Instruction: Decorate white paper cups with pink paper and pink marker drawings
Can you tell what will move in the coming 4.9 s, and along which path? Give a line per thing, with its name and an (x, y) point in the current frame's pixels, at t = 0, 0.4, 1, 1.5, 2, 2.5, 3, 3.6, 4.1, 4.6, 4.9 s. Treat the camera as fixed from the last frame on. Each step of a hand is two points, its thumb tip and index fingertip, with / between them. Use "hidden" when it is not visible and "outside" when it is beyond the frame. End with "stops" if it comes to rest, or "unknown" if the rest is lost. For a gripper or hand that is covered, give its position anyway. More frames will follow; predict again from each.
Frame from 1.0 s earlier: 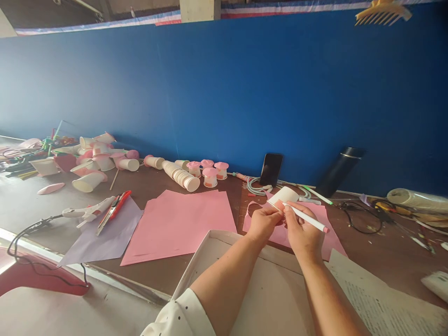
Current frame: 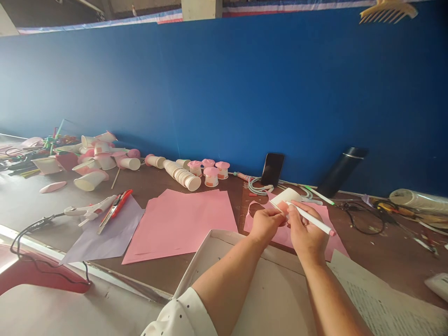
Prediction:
white paper cup with pink patch: (286, 201) (286, 200) (283, 199) (283, 199) (282, 199) (279, 196) (277, 194) (279, 195) stops
left hand: (289, 214)/(288, 220) (290, 214)/(290, 219) (288, 213)/(288, 220) (285, 215)/(288, 219) (284, 215)/(287, 219) (282, 206)/(283, 209) (276, 205)/(279, 206) (281, 205)/(283, 206) (281, 205)/(283, 208) stops
right hand: (292, 206)/(292, 203) (290, 206)/(290, 203) (287, 207)/(286, 207) (286, 209)/(285, 208) (285, 209)/(283, 208) (290, 207)/(289, 206) stops

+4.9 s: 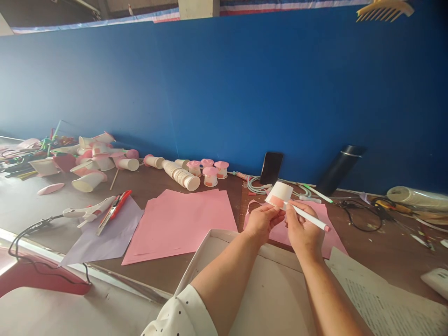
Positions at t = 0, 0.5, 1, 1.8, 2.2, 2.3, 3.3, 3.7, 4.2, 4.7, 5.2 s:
left hand: (282, 205)/(283, 208) (282, 205)/(283, 208) (276, 205)/(279, 207) (283, 206)/(283, 210) (289, 209)/(285, 215) (290, 209)/(286, 216) (282, 205)/(283, 208) (275, 204)/(276, 205) stops

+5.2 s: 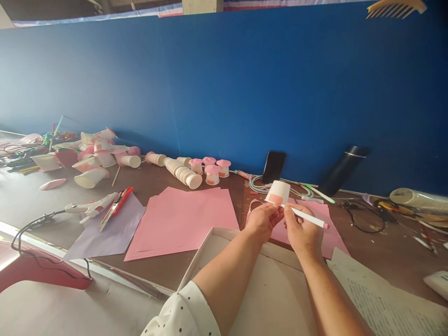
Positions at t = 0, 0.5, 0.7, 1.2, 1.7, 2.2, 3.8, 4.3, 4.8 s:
white paper cup with pink patch: (278, 193) (277, 191) (277, 189) (284, 193) (290, 192) (293, 194) (285, 197) (290, 198) (291, 199)
white marker with pink end: (305, 216) (311, 217) (307, 217) (312, 219) (319, 215) (322, 219) hidden (318, 215) (319, 214)
left hand: (278, 203)/(281, 205) (276, 202)/(278, 202) (277, 200)/(278, 202) (284, 204)/(286, 205) (292, 204)/(295, 205) (294, 205)/(295, 205) (280, 199)/(282, 198) (285, 202)/(289, 202) (288, 202)/(290, 203)
right hand: (287, 207)/(287, 206) (296, 204)/(295, 198) (293, 204)/(293, 202) (295, 203)/(297, 203) (301, 200)/(302, 199) (301, 205)/(303, 205) unknown

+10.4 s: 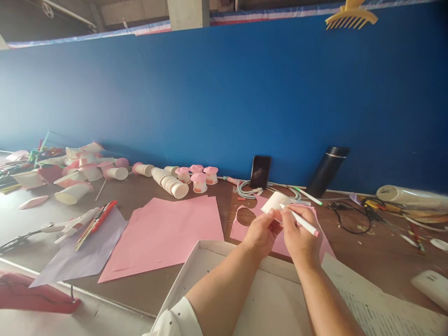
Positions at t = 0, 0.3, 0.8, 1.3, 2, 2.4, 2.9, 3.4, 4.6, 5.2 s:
white marker with pink end: (300, 219) (310, 221) (308, 219) stops
left hand: (274, 209)/(280, 212) (272, 208)/(276, 210) (272, 209)/(274, 210) (271, 210)/(276, 211) (272, 211)/(277, 211) (272, 211)/(276, 212) (272, 211)/(276, 213) (272, 211)/(276, 213) (270, 209)/(272, 211) (269, 209)/(271, 211)

